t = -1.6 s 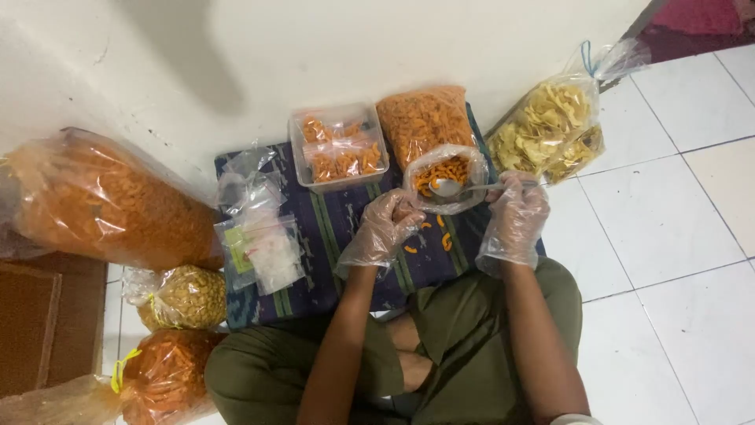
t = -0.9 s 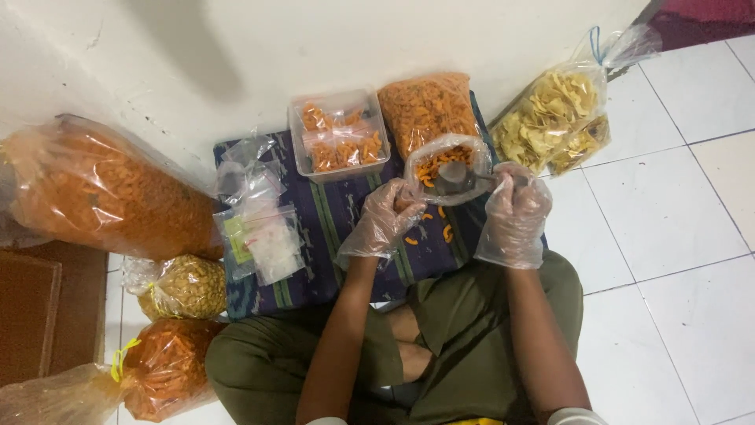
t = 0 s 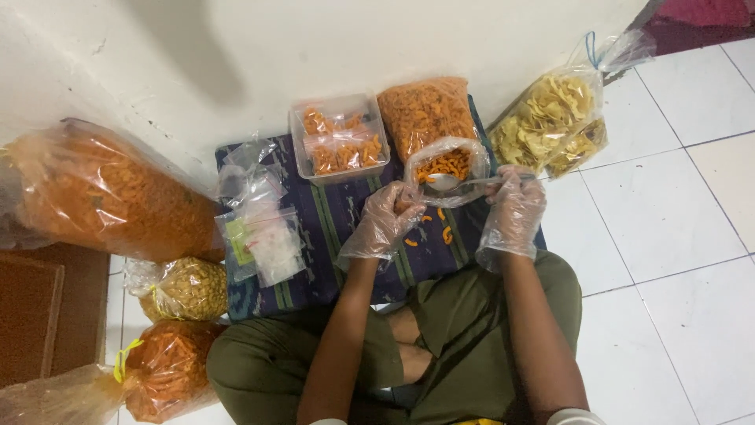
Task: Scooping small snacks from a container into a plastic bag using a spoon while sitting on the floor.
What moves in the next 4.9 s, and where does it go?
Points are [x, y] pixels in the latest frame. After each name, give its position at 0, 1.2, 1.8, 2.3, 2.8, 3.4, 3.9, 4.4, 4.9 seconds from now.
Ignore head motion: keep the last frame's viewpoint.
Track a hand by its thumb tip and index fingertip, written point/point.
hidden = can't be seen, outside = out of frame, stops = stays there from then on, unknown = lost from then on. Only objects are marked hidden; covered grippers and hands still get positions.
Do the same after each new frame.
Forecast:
metal spoon: [474, 181] [470, 178] [474, 179] [464, 187] [479, 191] [486, 185] [488, 188] [473, 187] [476, 181]
right hand: [506, 169]/[501, 168] [476, 178]/[474, 177] [493, 182]/[485, 185] [481, 184]/[471, 186] [494, 189]/[490, 188] [514, 178]/[508, 179] [504, 185]/[496, 182] [500, 181]/[490, 180] [514, 179]/[505, 175]

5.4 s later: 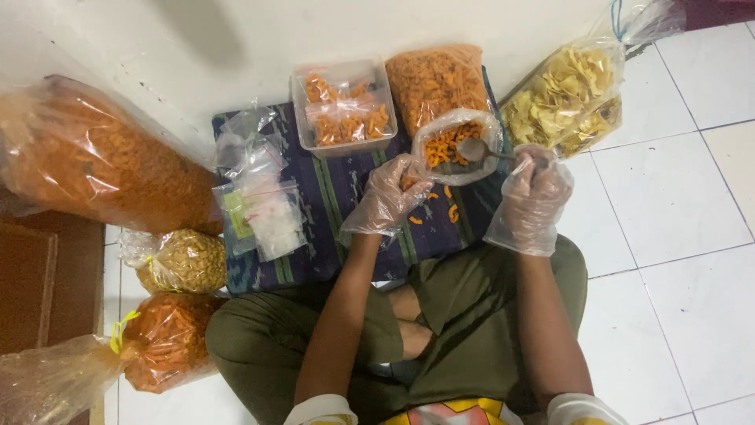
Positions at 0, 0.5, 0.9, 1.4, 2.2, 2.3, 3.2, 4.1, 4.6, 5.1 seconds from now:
metal spoon: [500, 156] [481, 162] [484, 160] [474, 165] [483, 163] [489, 164] [479, 164] [489, 165] [472, 170] [477, 168]
right hand: [527, 152]/[518, 151] [506, 152]/[498, 150] [512, 153]/[502, 153] [510, 161]/[497, 163] [510, 157]/[501, 164] [521, 156]/[512, 157] [519, 166]/[504, 168] [523, 158]/[518, 159] [496, 167]/[489, 169] [502, 159]/[494, 162]

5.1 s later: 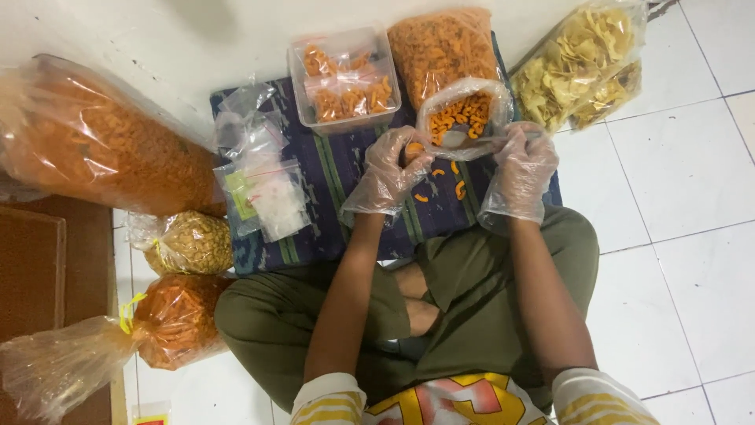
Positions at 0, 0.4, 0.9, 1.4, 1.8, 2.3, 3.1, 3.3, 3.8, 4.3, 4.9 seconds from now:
metal spoon: [486, 139] [506, 132] [481, 143] [488, 139] [480, 141] [489, 140] [480, 139] [495, 133] [496, 134] [484, 133] [496, 143]
left hand: [435, 153]/[425, 140] [437, 156]/[428, 144] [441, 160]/[432, 145] [436, 157]/[428, 144] [437, 158]/[428, 145] [438, 159]/[431, 147] [441, 159]/[431, 145] [440, 160]/[431, 148] [441, 159]/[431, 147] [438, 157]/[424, 147] [422, 149]/[403, 150]
right hand: [513, 129]/[505, 132] [544, 125]/[537, 125] [516, 142]/[501, 146] [517, 131]/[507, 133] [512, 130]/[504, 129] [519, 128]/[509, 136] [513, 127]/[507, 128] [532, 124]/[531, 124] [535, 131]/[519, 136] [486, 136]/[483, 137] [518, 135]/[546, 112]

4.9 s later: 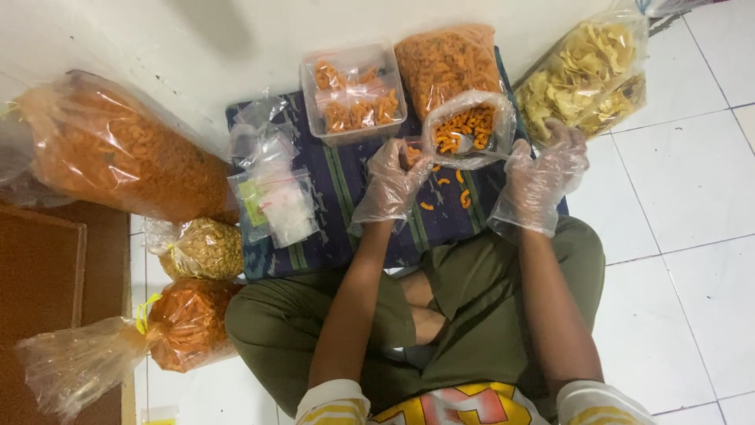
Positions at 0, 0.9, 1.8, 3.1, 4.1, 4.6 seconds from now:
small zip bag of orange snacks: [412, 156] [412, 159] [398, 168] [409, 164] stops
left hand: [426, 160]/[407, 161] [395, 153]/[401, 137] [381, 150]/[388, 152] [408, 150]/[405, 149] [413, 148]/[411, 148] [407, 145]/[397, 156]
right hand: [520, 146]/[547, 125] [434, 149]/[430, 143] [400, 161]/[404, 149] [416, 148]/[422, 146] [421, 149]/[423, 142] [414, 150]/[414, 146]

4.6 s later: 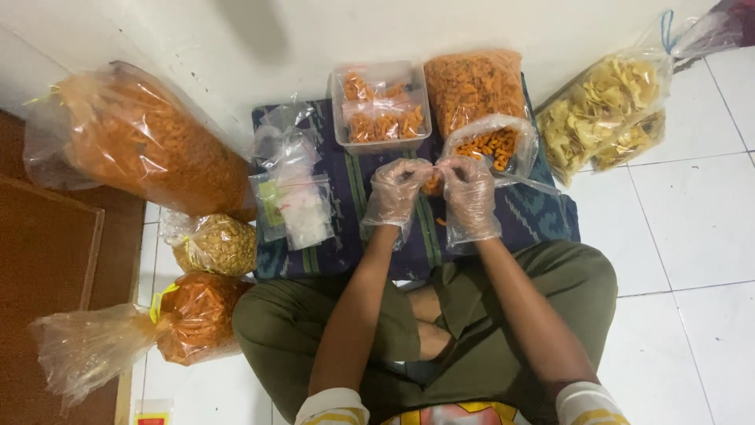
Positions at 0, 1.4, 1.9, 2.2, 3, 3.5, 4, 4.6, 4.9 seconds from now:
small zip bag of orange snacks: [433, 181] [423, 180] [419, 110] [390, 79] [375, 96] [395, 83] stops
left hand: [434, 160]/[423, 170] [417, 161]/[415, 167] [404, 159]/[418, 162] [399, 162]/[419, 167] [396, 170]/[409, 175] [312, 208]/[307, 204] [283, 209]/[263, 199] [307, 214]/[244, 194] [298, 217]/[243, 196]
right hand: [439, 166]/[440, 162] [421, 174]/[425, 163] [431, 94]/[431, 94] [396, 64]/[392, 52] [378, 111]/[375, 95] [292, 183]/[284, 180] [292, 210]/[294, 180] [304, 211]/[292, 181] [312, 204]/[303, 177]

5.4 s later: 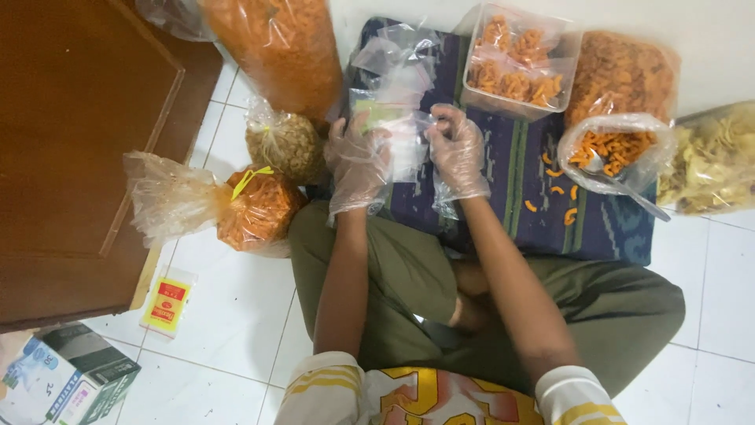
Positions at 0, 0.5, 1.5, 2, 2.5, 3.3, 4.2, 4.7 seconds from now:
small empty clear zip bag: [409, 125] [483, 131] [549, 176] [545, 176] [551, 177] [555, 176] [546, 178] [546, 182]
left hand: [392, 148]/[383, 128] [410, 132]/[388, 129] [564, 158]/[558, 156] [568, 158]/[550, 154] [562, 158]/[558, 158] [553, 153]/[553, 154] [558, 166]/[556, 169] [566, 164]/[563, 165]
right hand: [431, 131]/[434, 113] [511, 135]/[521, 129] [567, 167]/[577, 160] [561, 167]/[571, 160] [568, 163]/[573, 162] [574, 166]/[579, 167] [556, 181]/[557, 167] [563, 178]/[564, 171]

